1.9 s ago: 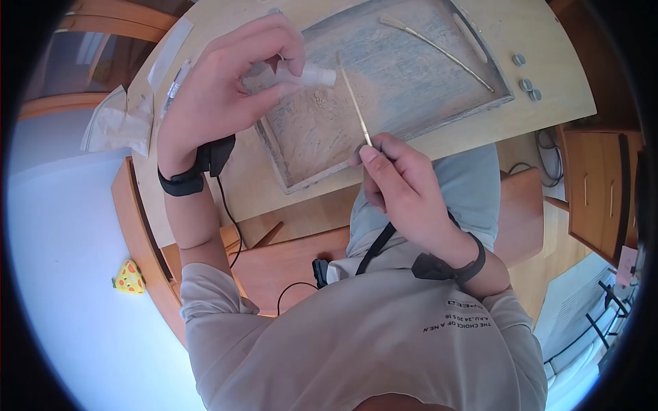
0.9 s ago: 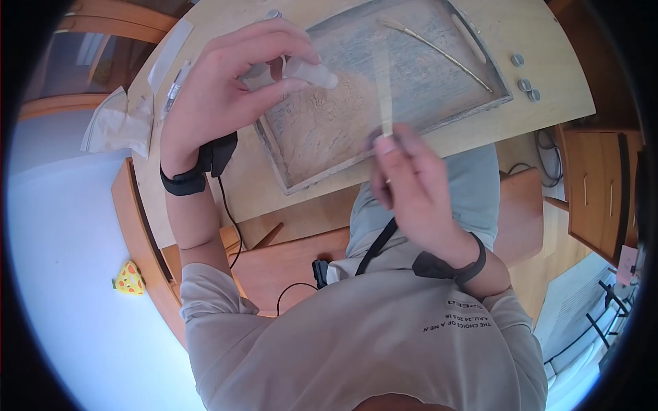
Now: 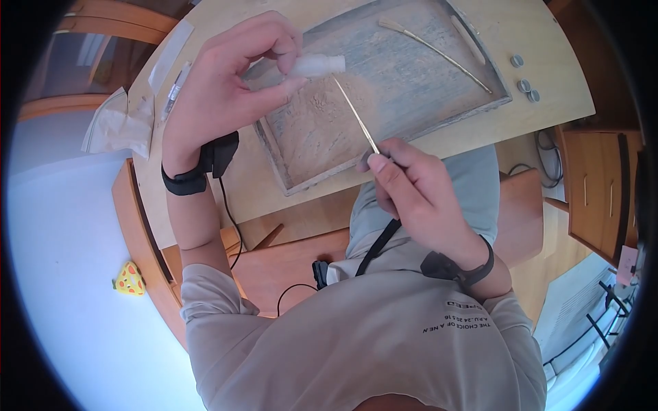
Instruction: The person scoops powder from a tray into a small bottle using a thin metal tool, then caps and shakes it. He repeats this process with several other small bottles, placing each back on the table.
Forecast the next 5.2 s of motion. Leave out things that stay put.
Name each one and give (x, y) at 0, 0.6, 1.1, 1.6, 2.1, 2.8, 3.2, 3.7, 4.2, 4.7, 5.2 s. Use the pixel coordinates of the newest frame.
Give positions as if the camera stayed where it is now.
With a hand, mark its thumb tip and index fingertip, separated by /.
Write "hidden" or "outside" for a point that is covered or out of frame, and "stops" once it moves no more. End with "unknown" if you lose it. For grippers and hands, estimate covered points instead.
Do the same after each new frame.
small clear glass bottle: (317, 66) (294, 67) (209, 37) (231, 55) (234, 56) (232, 52) stops
small clear glass bottle: hidden hidden (257, 43) (257, 43) (257, 43) (250, 35) (319, 98) (332, 80) (321, 78) (325, 74) (291, 90)
silver screw cap: hidden hidden (247, 37) (247, 37) (247, 37) (224, 30) (324, 79) (367, 73) (355, 68) hidden hidden
thin gold metal spoon: (360, 121) (344, 122) (461, 105) (466, 95) stops
left hand: (289, 81)/(281, 68) (284, 81)/(308, 54) (214, 47)/(212, 30) (229, 60)/(233, 44) (238, 59)/(236, 41) (236, 44)/(241, 16) (304, 101)/(338, 47) (331, 95)/(345, 61) (319, 95)/(334, 59) (330, 91)/(341, 50) (302, 122)/(318, 73)
right hand: (373, 161)/(370, 171) (362, 178)/(361, 173) (477, 129)/(477, 132) (488, 120)/(494, 116) (488, 120)/(495, 117) (498, 130)/(528, 105) (363, 120)/(385, 95) (354, 79)/(379, 76) (340, 85)/(369, 65) (358, 42)/(376, 69) (340, 54)/(357, 84)

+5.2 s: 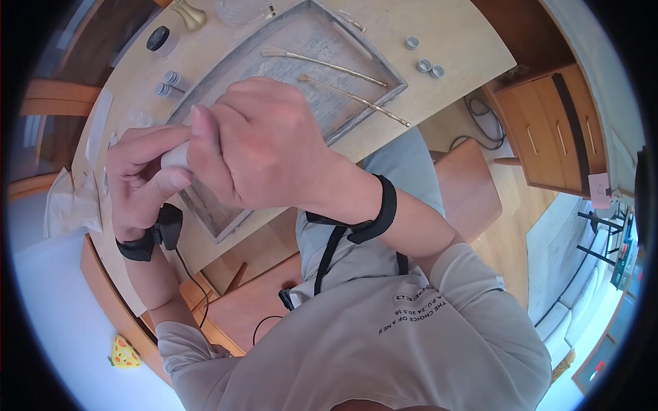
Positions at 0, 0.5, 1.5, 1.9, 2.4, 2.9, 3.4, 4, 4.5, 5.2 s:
small clear glass bottle: (178, 158) (173, 159) (164, 161) (172, 159) (187, 142) (194, 137) (200, 144) (194, 143) (188, 132) (184, 127)
silver screw cap: hidden hidden hidden hidden (392, 51) (417, 68) (398, 76) stops
thin gold metal spoon: (358, 98) (358, 98) (358, 98) (358, 98) (358, 98) (358, 98) (358, 98) (356, 99) (357, 78) (293, 141)
left hand: (189, 186)/(198, 134) (189, 135)/(169, 134) (181, 165)/(178, 156) (194, 169)/(182, 172) (194, 169)/(194, 136) (193, 153)/(186, 144) (192, 162)/(192, 138) (187, 156)/(183, 132) (179, 142)/(176, 120) (163, 141)/(165, 115)
right hand: (197, 121)/(222, 139) (162, 136)/(201, 155) (188, 178)/(178, 158) (203, 174)/(185, 166) (397, 59)/(397, 36) (425, 74)/(428, 63) (420, 74)/(429, 60) (376, 122)/(370, 99) (379, 122)/(376, 111) (327, 172)/(324, 151)

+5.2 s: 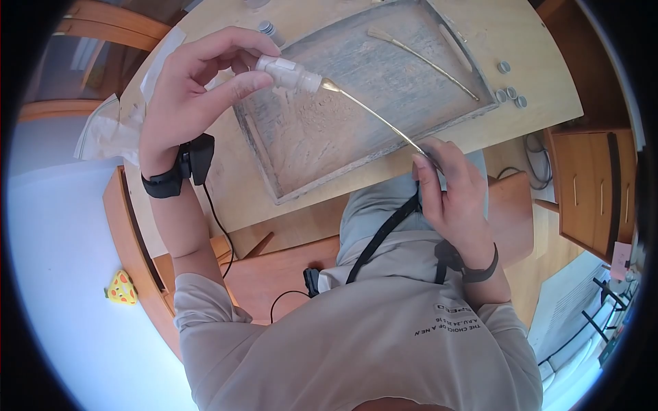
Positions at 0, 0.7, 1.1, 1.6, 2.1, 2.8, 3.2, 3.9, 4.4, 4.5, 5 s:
small clear glass bottle: (289, 74) (280, 62) (287, 68) (290, 70) (289, 68) (285, 71) (279, 67) (271, 63) (284, 76) (288, 76) (290, 81)
thin gold metal spoon: (389, 124) (377, 111) (362, 109) (357, 111) (350, 111) (344, 118) (343, 119) (365, 126) (387, 133) (388, 132) (403, 98)
left hand: (263, 80)/(273, 55) (248, 64)/(260, 40) (254, 65)/(269, 45) (260, 64)/(272, 46) (252, 70)/(270, 41) (253, 69)/(269, 47) (247, 73)/(263, 52) (242, 69)/(261, 45) (263, 84)/(278, 70) (267, 86)/(280, 71) (270, 94)/(285, 72)
right hand: (414, 163)/(422, 142) (413, 157)/(422, 138) (399, 147)/(406, 125) (377, 142)/(375, 122) (385, 132)/(359, 130) (382, 134)/(355, 144) (385, 138)/(356, 148) (400, 149)/(377, 156) (406, 162)/(410, 145) (407, 160)/(410, 141) (437, 142)/(423, 119)

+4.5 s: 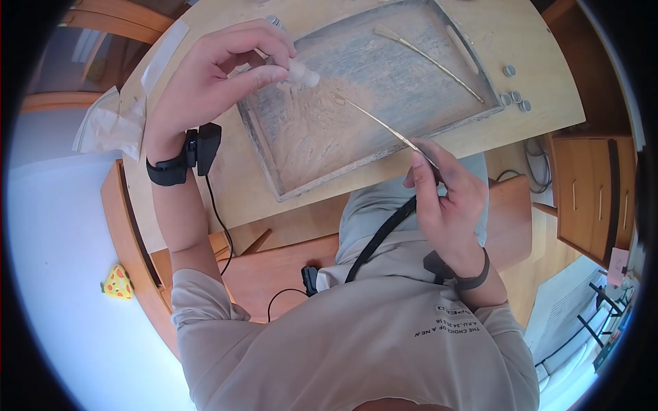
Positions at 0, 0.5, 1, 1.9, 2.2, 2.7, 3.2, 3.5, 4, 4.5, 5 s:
small clear glass bottle: (295, 71) (296, 76) (304, 78) (305, 77) (304, 79) (305, 76) (311, 79) (312, 81) (308, 85) (306, 80) (303, 80)
thin gold metal spoon: (394, 132) (411, 97) (381, 108) (348, 119) (366, 119) (382, 114) (377, 117) (382, 114) (356, 129) (387, 102) (366, 120)
left hand: (273, 80)/(287, 66) (276, 89)/(292, 67) (283, 90)/(298, 61) (287, 85)/(294, 61) (286, 85)/(295, 60) (284, 82)/(302, 59) (288, 87)/(302, 65) (291, 88)/(302, 65) (289, 87)/(299, 62) (286, 82)/(295, 61) (281, 86)/(293, 64)
right hand: (412, 160)/(416, 141) (444, 143)/(430, 119) (389, 145)/(368, 154) (367, 164)/(355, 176) (376, 154)/(360, 158) (398, 149)/(388, 159) (387, 155)/(384, 165) (390, 157)/(386, 160) (378, 165)/(379, 175) (404, 152)/(401, 151) (392, 158)/(392, 144)

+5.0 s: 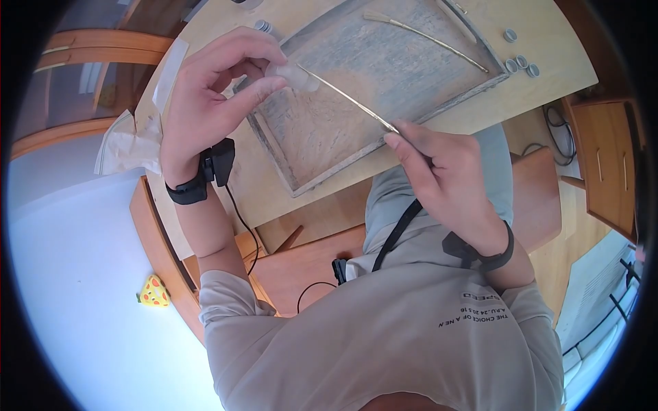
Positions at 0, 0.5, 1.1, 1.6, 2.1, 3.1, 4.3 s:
thin gold metal spoon: (362, 107) (377, 85) (377, 88) (358, 105) (383, 86) (338, 110) (368, 82)
left hand: (273, 87)/(279, 64) (279, 86)/(282, 63) (283, 86)/(287, 63) (285, 83)/(292, 57) (281, 82)/(292, 48) (288, 88)/(296, 54) (284, 85)/(288, 58)
right hand: (394, 141)/(392, 127) (399, 128)/(391, 136) (398, 126)/(393, 149) (385, 139)/(386, 153) (394, 132)/(395, 147) (356, 153)/(366, 165) (372, 128)/(366, 146)

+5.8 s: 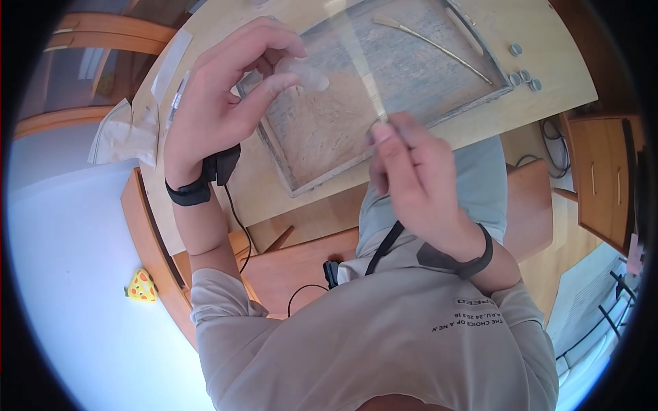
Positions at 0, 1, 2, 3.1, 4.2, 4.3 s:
thin gold metal spoon: (370, 86) (340, 106) (361, 99) (349, 110) (384, 82) (349, 111)
left hand: (284, 81)/(297, 57) (281, 83)/(297, 71) (284, 81)/(299, 69) (286, 83)/(295, 72) (285, 83)/(291, 67) (286, 85)/(295, 67)
right hand: (372, 135)/(377, 149) (357, 152)/(362, 163) (365, 144)/(372, 158) (363, 152)/(370, 163) (387, 133)/(387, 149) (373, 153)/(379, 164)

